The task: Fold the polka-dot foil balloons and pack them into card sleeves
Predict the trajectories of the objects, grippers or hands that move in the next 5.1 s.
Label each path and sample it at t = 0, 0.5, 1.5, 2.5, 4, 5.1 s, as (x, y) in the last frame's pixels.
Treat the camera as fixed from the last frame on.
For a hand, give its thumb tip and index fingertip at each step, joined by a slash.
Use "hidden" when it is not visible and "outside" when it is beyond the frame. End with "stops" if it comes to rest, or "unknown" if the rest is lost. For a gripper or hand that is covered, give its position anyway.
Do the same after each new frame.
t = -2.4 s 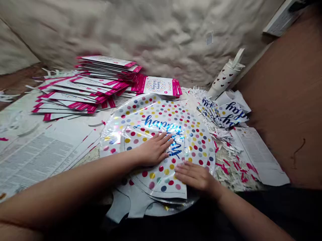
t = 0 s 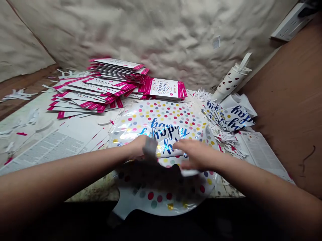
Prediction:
polka-dot foil birthday balloon: (167, 146) (162, 140) (270, 115) hidden hidden hidden
polka-dot foil birthday balloon: (162, 167) (162, 167) (152, 141) (158, 145) (166, 135) (164, 129)
left hand: (158, 142)/(155, 150) (161, 145)/(154, 151) (177, 162)/(179, 154) (199, 171)/(202, 156) (124, 133)/(123, 138) (160, 152)/(156, 132)
right hand: (183, 166)/(175, 154) (166, 152)/(163, 136) (258, 120)/(255, 117) (223, 151)/(207, 132) (210, 142)/(210, 149) (204, 154)/(207, 140)

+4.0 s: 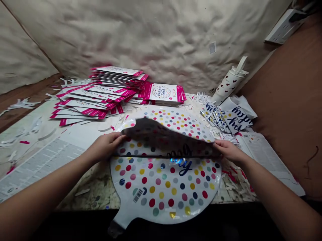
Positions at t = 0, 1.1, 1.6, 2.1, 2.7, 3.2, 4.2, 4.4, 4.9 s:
polka-dot foil birthday balloon: (166, 139) (165, 133) (157, 132) (141, 133) (148, 135) (159, 161) (161, 148) (161, 145) (167, 161)
left hand: (125, 139)/(124, 143) (161, 157)/(156, 137) (175, 169)/(170, 145) (133, 172)/(137, 171) (122, 181)/(121, 185) (180, 158)/(188, 149) (165, 176)/(166, 156) (162, 175)/(165, 156) (156, 168)/(166, 156)
right hand: (211, 146)/(212, 153) (206, 158)/(208, 143) (177, 129)/(193, 110) (136, 156)/(126, 140) (158, 147)/(149, 144) (181, 178)/(172, 177) (185, 152)/(184, 142) (178, 166)/(171, 156) (189, 173)/(201, 151)

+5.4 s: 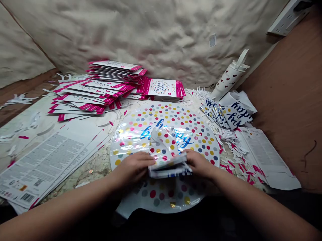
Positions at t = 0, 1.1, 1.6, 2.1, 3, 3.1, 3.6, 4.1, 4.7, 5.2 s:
polka-dot foil birthday balloon: (169, 155) (158, 138) (231, 105) (223, 111) hidden hidden hidden hidden hidden hidden
polka-dot foil birthday balloon: (166, 131) (166, 131) (166, 131) (166, 131) (165, 148) (165, 147) (165, 148) (165, 147) (161, 141) (159, 137)
left hand: (150, 164)/(157, 163) (158, 148)/(149, 145) (166, 151)/(169, 149) (164, 194)/(184, 188) (154, 187)/(150, 186) (156, 184)/(151, 181) (123, 178)/(133, 167) (126, 183)/(135, 177) (128, 169)/(135, 164) (121, 175)/(133, 175)
right hand: (179, 164)/(172, 162) (154, 144)/(150, 131) (233, 119)/(237, 104) (223, 107)/(229, 107) (176, 195)/(181, 193) (165, 198)/(167, 187) (164, 174)/(169, 175) (157, 195)/(154, 171) (179, 184)/(171, 162) (199, 142)/(192, 132)

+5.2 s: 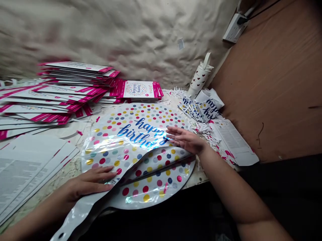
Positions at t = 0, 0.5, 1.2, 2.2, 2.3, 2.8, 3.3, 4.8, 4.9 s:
polka-dot foil birthday balloon: (138, 141) (142, 142) (142, 128) (139, 128) (137, 127) (118, 129) (121, 124) (145, 153) (145, 152)
left hand: (96, 191)/(112, 187) (98, 181)/(111, 173) (123, 156)/(124, 143) (156, 160)/(148, 140) (156, 161)/(147, 140) (113, 169)/(113, 172) (106, 162)/(107, 160) (125, 137)/(133, 133) (124, 156)/(135, 149)
right hand: (177, 139)/(171, 130) (189, 180)/(178, 160) (179, 123)/(184, 124) (176, 136)/(182, 124) (173, 127)/(178, 111) (105, 160)/(89, 141) (115, 138)/(112, 140) (165, 173)/(158, 173) (164, 167)/(161, 167)

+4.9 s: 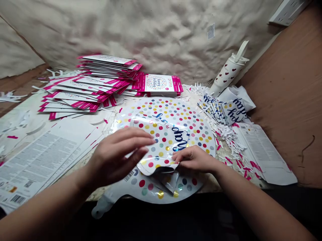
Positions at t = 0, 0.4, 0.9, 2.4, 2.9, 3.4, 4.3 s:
polka-dot foil birthday balloon: (161, 147) (169, 131) (158, 141) (154, 134) (157, 138) (160, 161) (156, 139)
left hand: (144, 151)/(155, 146) (172, 149)/(178, 146) (132, 127)/(130, 119) (160, 161)/(159, 141) (153, 155)/(154, 139) (149, 171)/(162, 159) (140, 137)/(139, 137)
right hand: (178, 165)/(175, 165) (195, 117)/(193, 113) (178, 163)/(168, 160) unknown

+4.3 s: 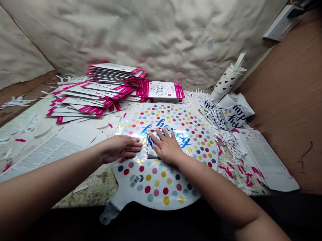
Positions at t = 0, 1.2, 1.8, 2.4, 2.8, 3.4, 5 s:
polka-dot foil birthday balloon: (160, 143) (221, 115) hidden hidden hidden hidden hidden
polka-dot foil birthday balloon: (164, 167) (164, 167) (165, 146) (167, 145) (161, 137) (162, 125) (140, 122)
left hand: (145, 141)/(143, 142) (169, 200)/(175, 198) (170, 186)/(167, 181) (117, 167)/(131, 147) (113, 162)/(129, 152) (140, 147)/(143, 136) unknown
right hand: (151, 145)/(149, 134) (225, 110)/(230, 108) (181, 189)/(175, 181) (192, 192)/(180, 182) (213, 166)/(202, 157) (201, 124)/(204, 126) (135, 147)/(127, 131)

